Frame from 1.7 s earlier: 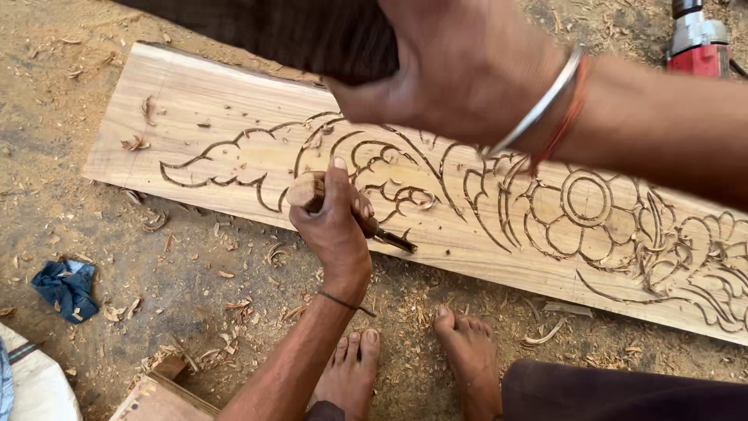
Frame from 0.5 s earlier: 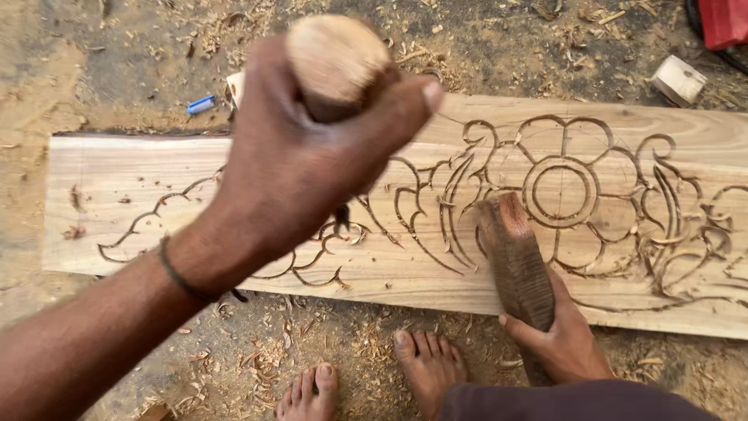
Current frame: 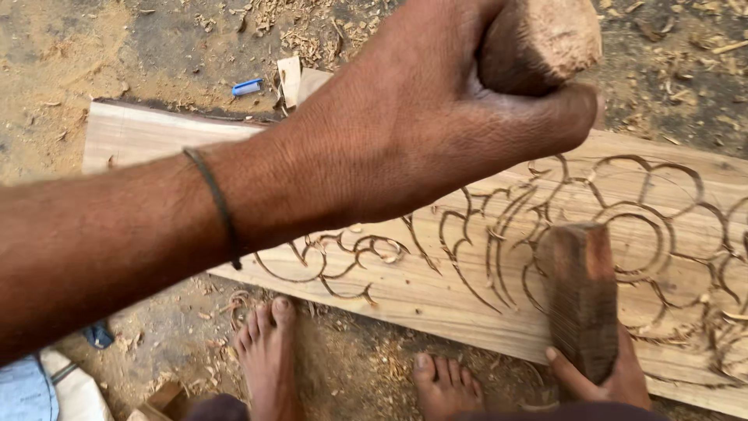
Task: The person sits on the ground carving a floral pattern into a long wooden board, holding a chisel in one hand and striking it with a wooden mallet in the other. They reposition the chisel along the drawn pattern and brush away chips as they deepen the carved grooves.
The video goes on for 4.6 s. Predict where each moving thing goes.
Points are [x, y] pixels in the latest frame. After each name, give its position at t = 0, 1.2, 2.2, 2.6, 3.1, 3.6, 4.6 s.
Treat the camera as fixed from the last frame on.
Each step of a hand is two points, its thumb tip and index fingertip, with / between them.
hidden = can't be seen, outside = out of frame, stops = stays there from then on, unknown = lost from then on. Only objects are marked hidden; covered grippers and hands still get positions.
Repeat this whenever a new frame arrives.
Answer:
wooden-handled chisel: [538, 53] [732, 395] [628, 316] [624, 318] [637, 338] [636, 336] outside
dark wooden block mallet: [582, 302] outside outside outside outside outside outside
left hand: [545, 120]/[540, 45] outside outside/[708, 329] outside/[733, 345] outside/[741, 356] outside/[739, 350] outside
right hand: [550, 350]/[585, 313] outside outside outside outside outside [404, 334]/[418, 333]

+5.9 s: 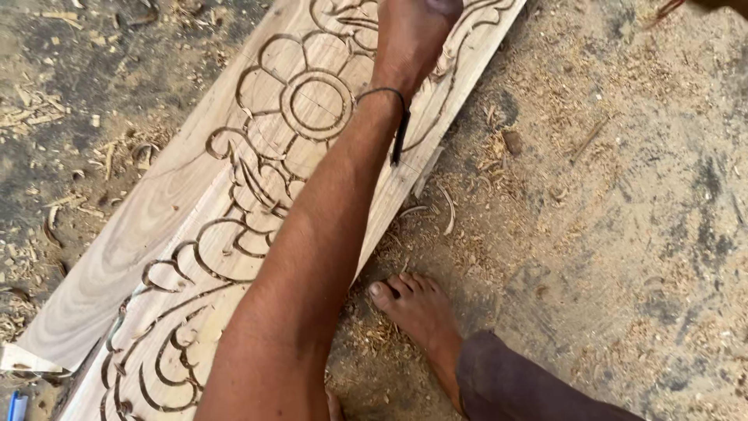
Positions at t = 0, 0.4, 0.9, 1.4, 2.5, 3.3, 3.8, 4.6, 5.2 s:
wooden-handled chisel: [411, 94] [409, 100] [416, 96] [419, 98] [414, 96] [421, 105] [424, 110] [440, 118] [450, 123]
dark wooden block mallet: [719, 5] [704, 11] [631, 51] hidden hidden [660, 63] [596, 91] [612, 109] [616, 65]
left hand: outside/[440, 21] outside/[438, 27] [463, 16]/[456, 25] [466, 26]/[458, 21] [447, 32]/[445, 34] [460, 52]/[452, 53] [468, 57]/[459, 59] [486, 86]/[472, 87] [494, 109]/[484, 99]

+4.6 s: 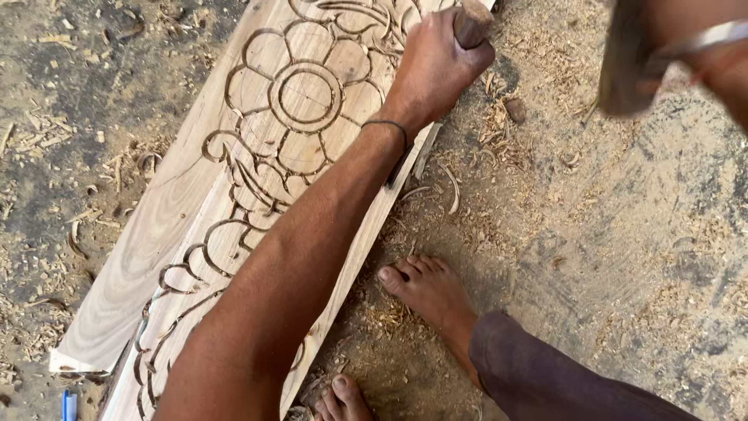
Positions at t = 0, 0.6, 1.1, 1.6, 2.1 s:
wooden-handled chisel: [435, 94] [445, 98] [460, 91] [467, 100] [487, 115]
dark wooden block mallet: [625, 61] [626, 11] [631, 100] [565, 61] [580, 76]
left hand: [480, 54]/[466, 56] [490, 78]/[479, 68] [497, 86]/[487, 85] [503, 112]/[493, 103] [517, 128]/[508, 119]

